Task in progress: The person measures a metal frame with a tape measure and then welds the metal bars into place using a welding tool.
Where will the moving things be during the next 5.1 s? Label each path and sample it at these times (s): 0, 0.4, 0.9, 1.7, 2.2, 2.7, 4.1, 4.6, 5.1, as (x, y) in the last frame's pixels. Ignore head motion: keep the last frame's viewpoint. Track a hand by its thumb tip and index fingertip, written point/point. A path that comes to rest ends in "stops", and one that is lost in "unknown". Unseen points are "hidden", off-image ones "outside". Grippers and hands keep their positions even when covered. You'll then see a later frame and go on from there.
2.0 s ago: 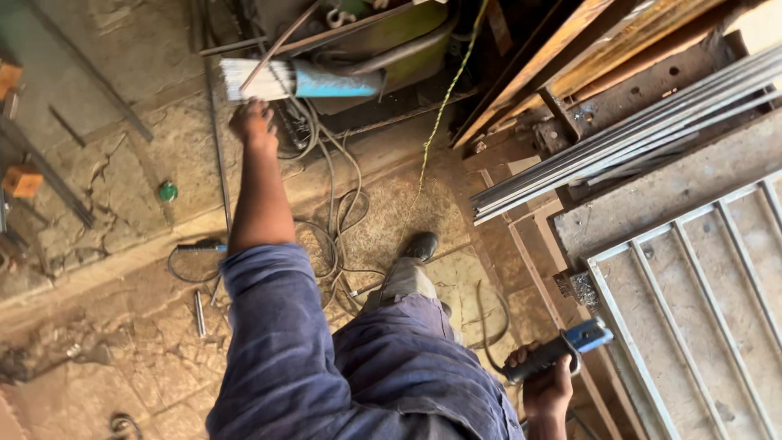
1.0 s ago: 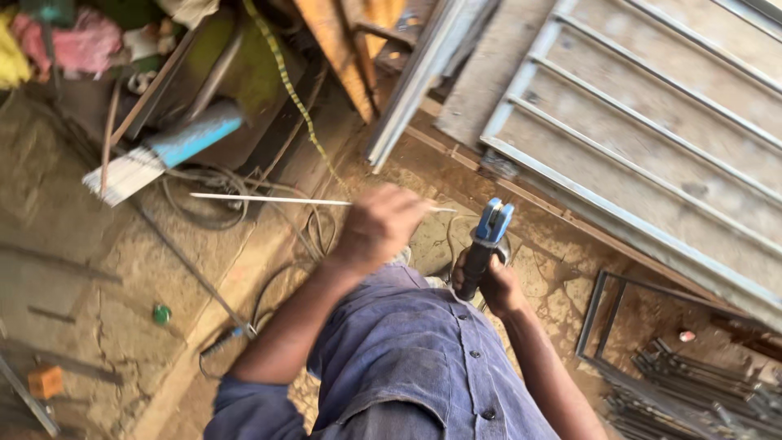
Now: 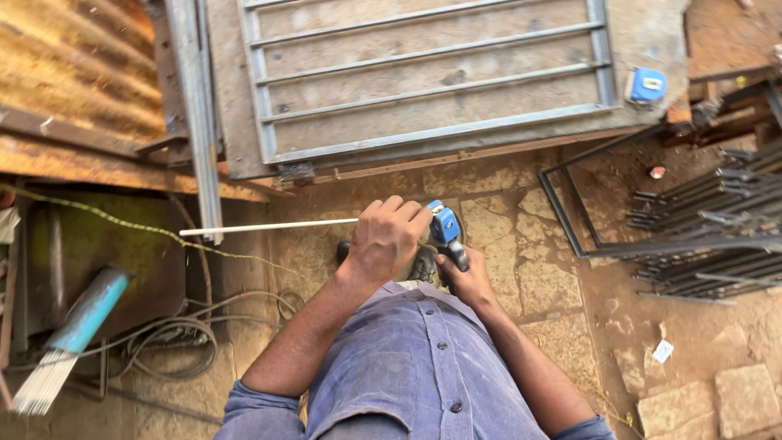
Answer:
blue and black electrode holder: (448, 235) (467, 233) (541, 241) (584, 210) (592, 221) (598, 218) (586, 190) (588, 180) (591, 182)
thin white welding rod: (305, 224) (345, 191) (525, 159) (589, 132) (599, 144) (601, 140) (591, 111) (592, 101) (595, 108)
left hand: (419, 226)/(420, 221) (443, 217)/(461, 201) (478, 143)/(480, 126) (425, 146)/(419, 94) (427, 133)/(418, 95) (376, 148)/(355, 141) (406, 136)/(377, 96) stops
right hand: (438, 257)/(442, 263) (468, 254)/(458, 241) (504, 255)/(530, 243) (548, 212)/(577, 209) (558, 219)/(581, 221) (561, 219)/(588, 217) (552, 198)/(581, 194) (553, 190)/(586, 180) (555, 191)/(587, 184)

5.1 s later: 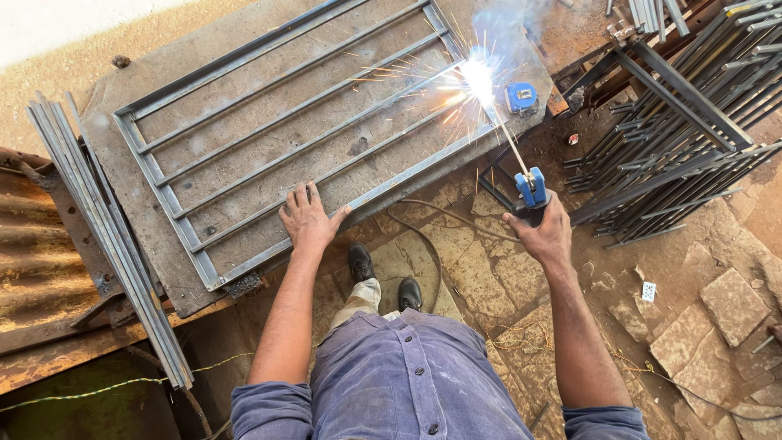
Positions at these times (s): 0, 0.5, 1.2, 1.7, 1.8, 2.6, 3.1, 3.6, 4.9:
blue and black electrode holder: (532, 197) (541, 197) (545, 196) (535, 197) (531, 199) (520, 203) (527, 208) (439, 238) (315, 278)
thin white welding rod: (506, 132) (514, 129) (516, 131) (510, 134) (507, 137) (500, 139) (497, 131) (378, 171) (246, 267)
left hand: (349, 210)/(310, 184) (350, 210)/(309, 183) (351, 211)/(310, 184) (351, 210)/(311, 183) (351, 210)/(310, 183) (352, 209)/(311, 184) (350, 211)/(311, 184) (345, 212)/(302, 189) (340, 222)/(296, 196)
right hand: (505, 217)/(529, 199) (511, 215)/(533, 199) (515, 213)/(537, 198) (510, 216)/(533, 196) (508, 217)/(533, 195) (502, 218)/(531, 191) (501, 221)/(525, 196) (420, 263)/(428, 236) (315, 308)/(310, 274)

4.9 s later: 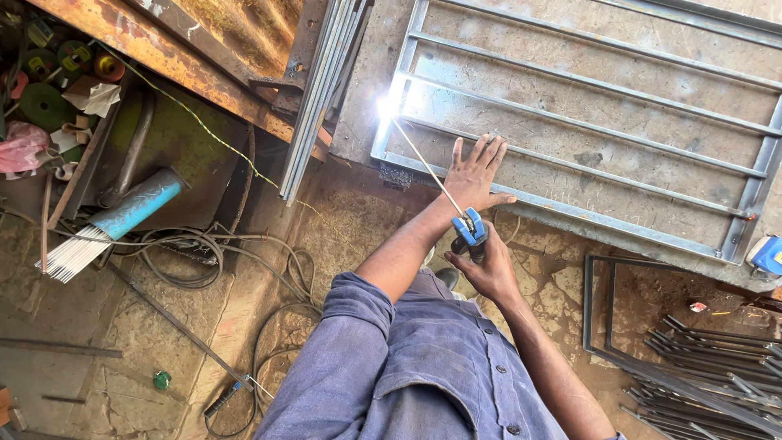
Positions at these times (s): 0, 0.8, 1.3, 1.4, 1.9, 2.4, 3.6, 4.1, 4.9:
blue and black electrode holder: (470, 235) (467, 235) (470, 235) (471, 234) (473, 233) (472, 234) (640, 335) (657, 354) (647, 355)
thin white welding rod: (426, 165) (423, 168) (425, 168) (425, 168) (429, 169) (430, 171) (669, 249) (705, 295) (696, 298)
left hand: (514, 202)/(503, 142) (514, 201)/(502, 144) (513, 203)/(503, 146) (514, 203)/(503, 145) (513, 204)/(502, 146) (513, 205)/(503, 147) (511, 209)/(507, 155) (507, 209)/(501, 157) (503, 210)/(497, 159)
right hand: (447, 256)/(467, 225) (450, 257)/(468, 222) (450, 258)/(466, 227) (450, 257)/(466, 228) (451, 256)/(467, 229) (451, 255)/(466, 230) (598, 326)/(635, 326) (622, 346)/(661, 354) (622, 352)/(668, 361)

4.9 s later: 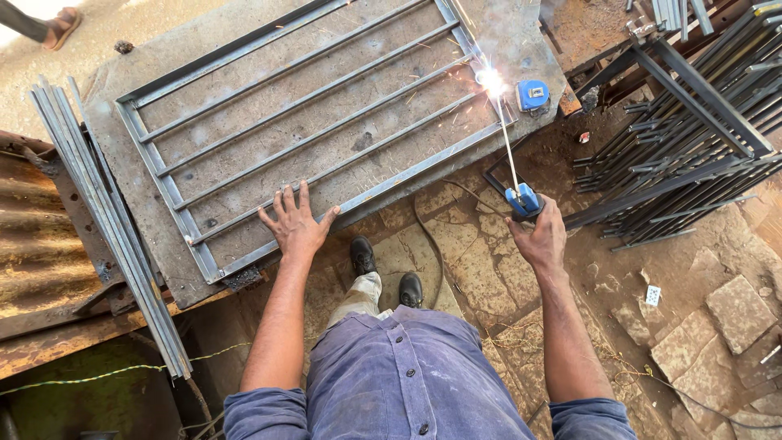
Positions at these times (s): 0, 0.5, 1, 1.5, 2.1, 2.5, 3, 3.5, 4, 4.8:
blue and black electrode holder: (524, 205) (516, 225) (524, 209) (508, 185) (510, 167) (515, 162) (521, 157) (520, 157) (519, 157) (511, 160)
thin white welding rod: (507, 139) (488, 153) (507, 135) (491, 113) (488, 103) (492, 102) (495, 97) (495, 95) (494, 97) (489, 102)
left hand: (338, 209)/(303, 183) (337, 211)/(300, 184) (323, 200)/(301, 182) (318, 175)/(289, 142) (322, 175)/(292, 149) stops
right hand: (509, 220)/(539, 196) (498, 238)/(523, 213) (496, 220)/(523, 198) (484, 197)/(514, 174) (489, 181)/(518, 155) stops

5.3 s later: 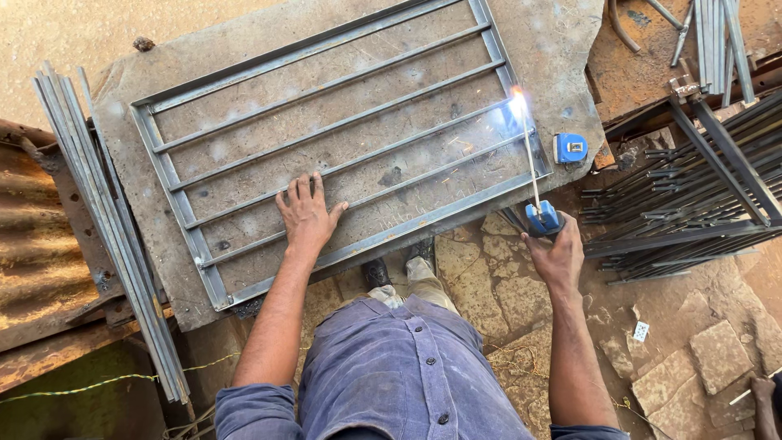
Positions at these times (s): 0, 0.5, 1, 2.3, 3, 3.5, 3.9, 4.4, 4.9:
blue and black electrode holder: (544, 221) (550, 225) (493, 213) (316, 250) (314, 261) (311, 261) (315, 255) stops
thin white welding rod: (530, 155) (533, 148) (467, 116) (252, 231) (252, 241) (247, 242) (251, 236) stops
left hand: (347, 206)/(316, 175) (348, 206)/(316, 175) (345, 205)/(309, 173) (324, 210)/(272, 187) stops
right hand: (523, 235)/(557, 213) (519, 232)/(551, 211) (464, 231)/(474, 205) (312, 287)/(312, 257) (313, 293)/(312, 256) (311, 294)/(310, 256) (313, 289)/(309, 250) stops

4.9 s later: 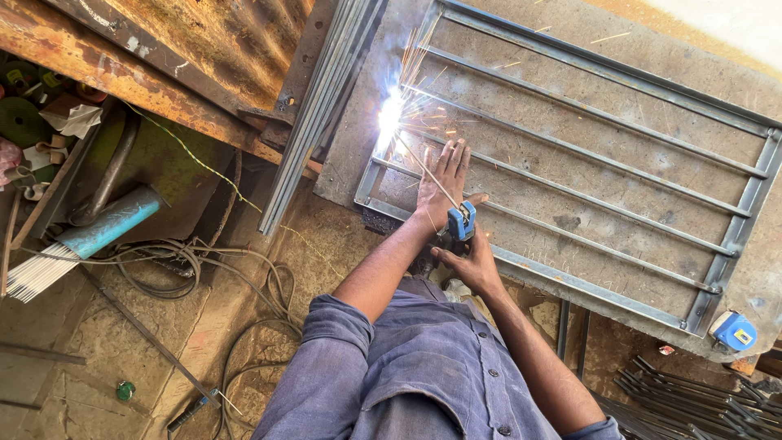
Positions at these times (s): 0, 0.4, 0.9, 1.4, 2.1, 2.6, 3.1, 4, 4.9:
blue and black electrode holder: (461, 227) (461, 226) (606, 298) (667, 380) (653, 352) (653, 339) (652, 335) (645, 334) (635, 330)
thin white welding rod: (428, 170) (429, 167) (609, 204) (698, 307) (684, 291) (683, 284) (683, 283) (678, 281) (670, 278)
left hand: (486, 200)/(466, 145) (487, 200)/(467, 146) (487, 199)/(465, 152) (507, 196)/(511, 150) (505, 199)/(506, 158) stops
right hand: (434, 251)/(452, 224) (434, 251)/(452, 220) (567, 302)/(597, 286) (624, 367)/(657, 369) (620, 349)/(675, 345) (623, 338)/(676, 332) (624, 337)/(678, 331) (620, 338)/(676, 330) (613, 338)/(672, 328)

